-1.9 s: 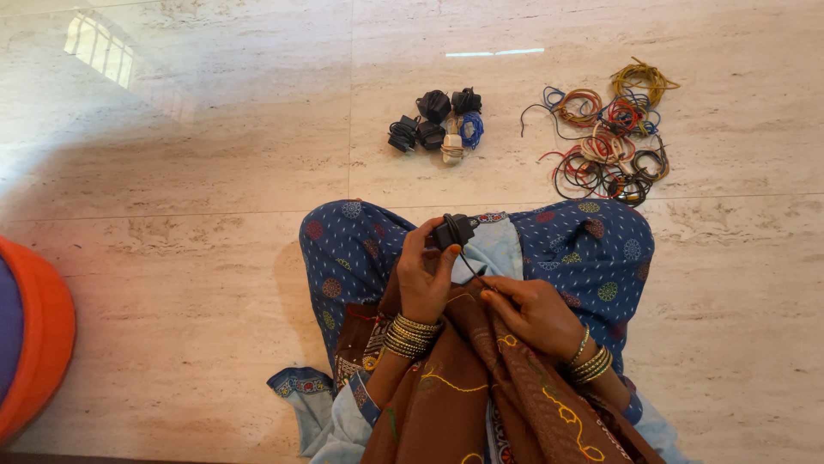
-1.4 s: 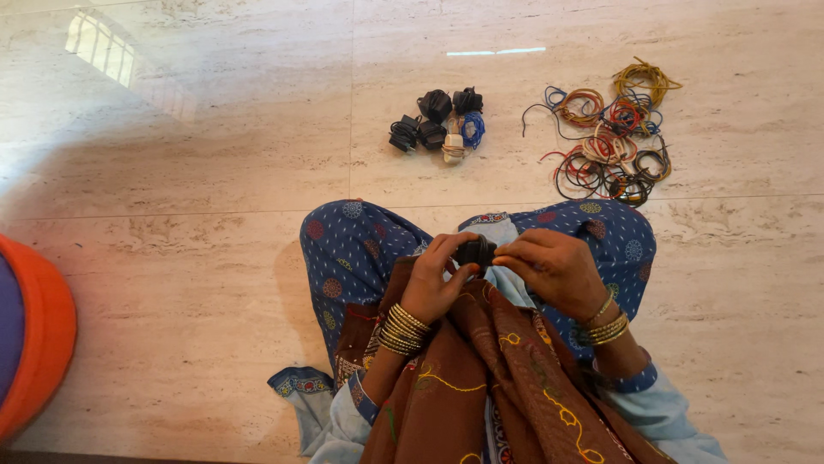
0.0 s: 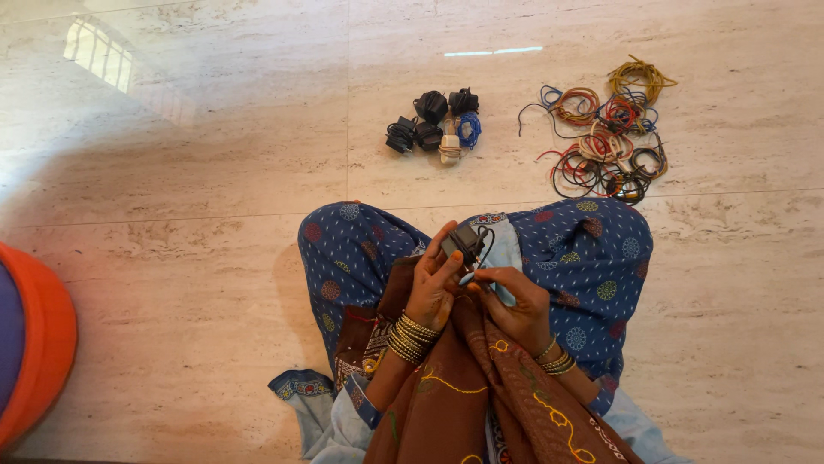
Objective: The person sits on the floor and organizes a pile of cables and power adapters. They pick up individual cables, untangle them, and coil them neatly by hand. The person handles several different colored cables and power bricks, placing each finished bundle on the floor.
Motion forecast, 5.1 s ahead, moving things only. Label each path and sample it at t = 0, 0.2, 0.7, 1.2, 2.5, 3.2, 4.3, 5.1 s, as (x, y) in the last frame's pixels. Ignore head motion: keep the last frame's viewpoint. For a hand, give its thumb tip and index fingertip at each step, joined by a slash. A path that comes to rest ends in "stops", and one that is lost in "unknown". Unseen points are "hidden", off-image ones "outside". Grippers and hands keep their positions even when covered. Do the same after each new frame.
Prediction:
black power adapter with cord: (463, 244) (467, 245) (487, 263) (468, 245) (476, 257) (469, 256) (459, 270) (462, 272)
left hand: (459, 255)/(456, 226) (462, 255)/(463, 227) (472, 274)/(484, 245) (461, 260)/(458, 227) (481, 276)/(473, 241) (474, 270)/(469, 250) (458, 270)/(455, 266) (456, 270)/(454, 266)
right hand: (479, 289)/(479, 273) (482, 291)/(481, 277) (508, 263)/(504, 252) (490, 288)/(484, 274) (498, 276)/(502, 261) (490, 281)/(492, 264) (473, 272)/(469, 257) (476, 272)/(471, 260)

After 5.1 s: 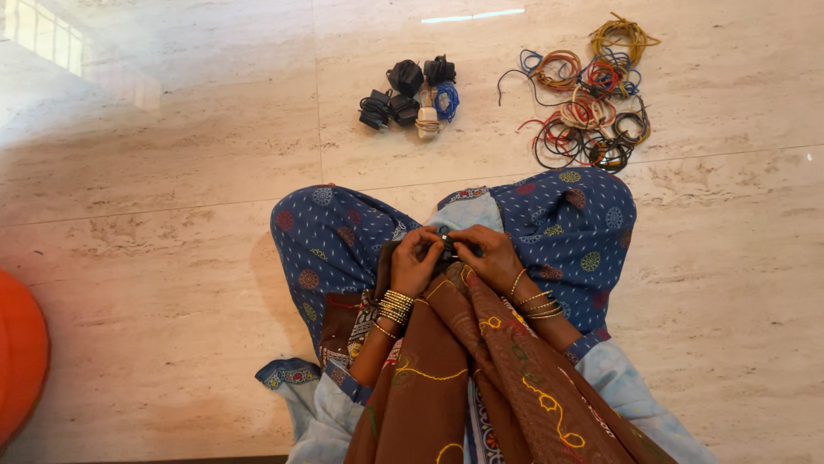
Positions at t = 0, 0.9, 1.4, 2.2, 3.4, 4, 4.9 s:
black power adapter with cord: (445, 246) (448, 251) (445, 249) (450, 244) (452, 242) (452, 238) (454, 219)
left hand: (440, 245)/(438, 240) (443, 246)/(444, 241) (449, 251)/(446, 236) (458, 250)/(454, 231) (452, 250)/(449, 226) (452, 247)/(448, 225) (442, 223)/(446, 211)
right hand: (459, 246)/(454, 234) (463, 248)/(453, 235) (458, 253)/(459, 240) (467, 242)/(462, 230) (468, 245)/(474, 227) (468, 243)/(463, 238) (463, 232)/(465, 198)

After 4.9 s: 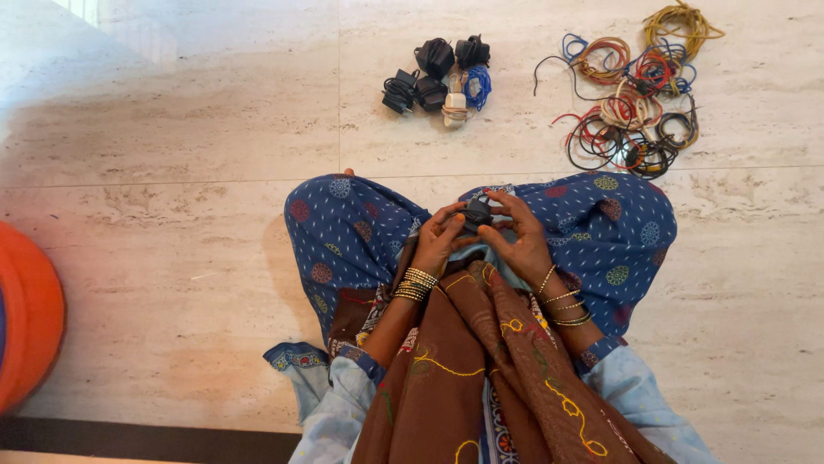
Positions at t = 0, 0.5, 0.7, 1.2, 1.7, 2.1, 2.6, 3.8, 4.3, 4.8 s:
black power adapter with cord: (475, 214) (449, 167) (432, 144) (426, 123) (434, 119) stops
white USB cable: (630, 111) (630, 111) (630, 111) (630, 111) (630, 111) (628, 103) (608, 94) (708, 113) (708, 113) (687, 104)
left hand: (462, 218)/(467, 205) (441, 176)/(436, 168) (428, 151)/(420, 143) (432, 140)/(418, 134) (454, 149)/(447, 149) (484, 180)/(477, 177) (482, 185)/(469, 173) (470, 207)/(466, 169) stops
right hand: (484, 230)/(489, 196) (456, 187)/(464, 147) (439, 181)/(450, 139) (432, 172)/(437, 134) (511, 135)/(526, 117) (594, 109)/(635, 92) (614, 97)/(630, 93) (570, 119)/(590, 105) (654, 63)/(708, 62) (682, 84)/(682, 81)

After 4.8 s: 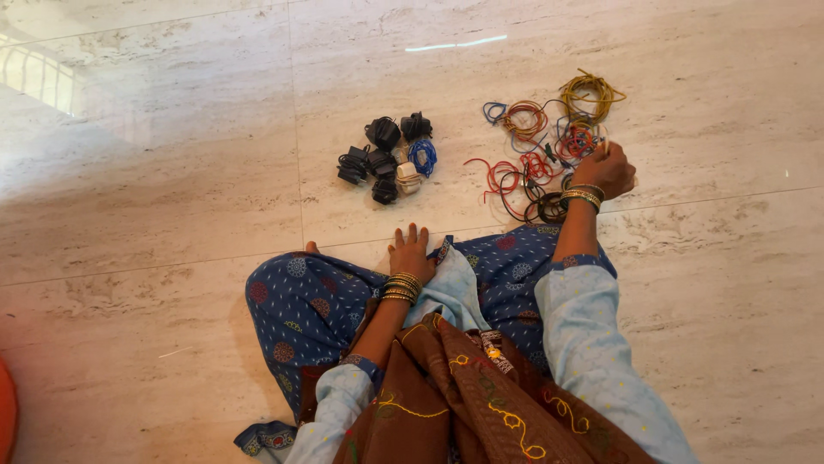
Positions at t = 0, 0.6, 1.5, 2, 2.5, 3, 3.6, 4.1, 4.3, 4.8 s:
white USB cable: (610, 161) (551, 219) (509, 272) (507, 284) (524, 301) (492, 296) (456, 268) (442, 271) (443, 268) (412, 245)
left hand: (432, 264)/(424, 227) (462, 250)/(450, 230) (391, 243)/(394, 244) (394, 237)/(410, 235) (450, 276)/(468, 287) (402, 242)/(429, 239) (446, 253)/(452, 258) (442, 275)/(456, 300) (422, 259)/(440, 280) (375, 217)/(401, 220)
right hand: (602, 144)/(602, 142) (574, 215)/(568, 203) (725, 251)/(710, 252) (697, 248)/(720, 233) (472, 276)/(466, 266) (443, 275)/(437, 254) (444, 306)/(449, 296) (482, 259)/(477, 252) (471, 258)/(463, 250) (430, 296)/(425, 274)

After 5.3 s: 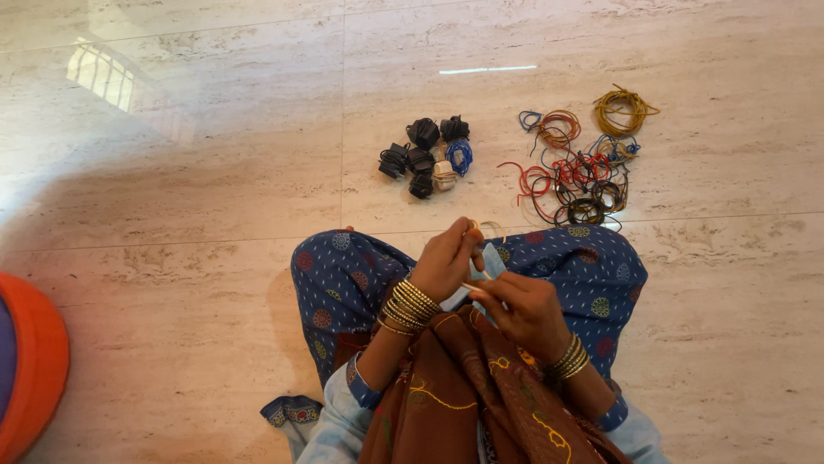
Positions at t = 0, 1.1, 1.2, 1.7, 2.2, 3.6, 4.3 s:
white USB cable: (478, 251) (454, 237) (448, 230) (450, 232) (486, 252) (417, 222) (476, 261)
left hand: (473, 232)/(478, 242) (424, 208)/(452, 218) (413, 202)/(444, 207) (444, 194)/(465, 193) (480, 244)/(495, 266) (411, 194)/(432, 186) (459, 246)/(486, 266)
right hand: (474, 294)/(474, 282) (479, 252)/(473, 245) (472, 258)/(466, 249) (450, 309)/(445, 288) (501, 244)/(498, 235) (438, 316)/(427, 295) (502, 243)/(491, 238)

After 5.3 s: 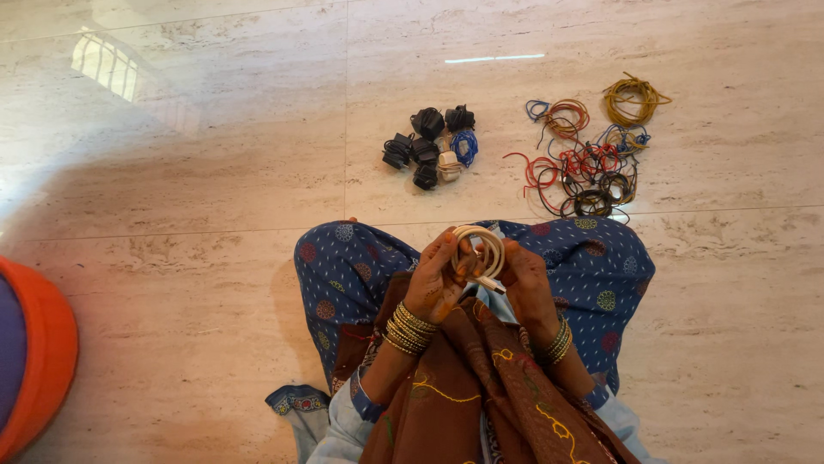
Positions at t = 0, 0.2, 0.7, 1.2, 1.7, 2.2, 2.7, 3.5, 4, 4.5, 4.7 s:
white USB cable: (478, 254) (484, 254) (494, 253) (499, 261) (492, 259) (489, 261) (484, 263) (478, 269) (480, 268) (492, 278) (487, 274)
left hand: (447, 235)/(465, 250) (456, 239)/(472, 250) (473, 248)/(484, 259) (483, 253)/(487, 268) (471, 251)/(486, 263) (468, 252)/(485, 261) (465, 254)/(478, 275) (482, 287)/(478, 268) (472, 290)/(477, 265) (478, 279)/(482, 258) (480, 267)/(485, 254)
right hand: (508, 246)/(481, 249) (488, 262)/(482, 251) (504, 258)/(498, 246) (525, 254)/(524, 239) (513, 269)/(503, 255) (500, 270)/(497, 265) (492, 284)/(488, 264) (492, 280)/(486, 265) (512, 267)/(506, 255) (517, 253)/(511, 238) (512, 256)/(533, 221)

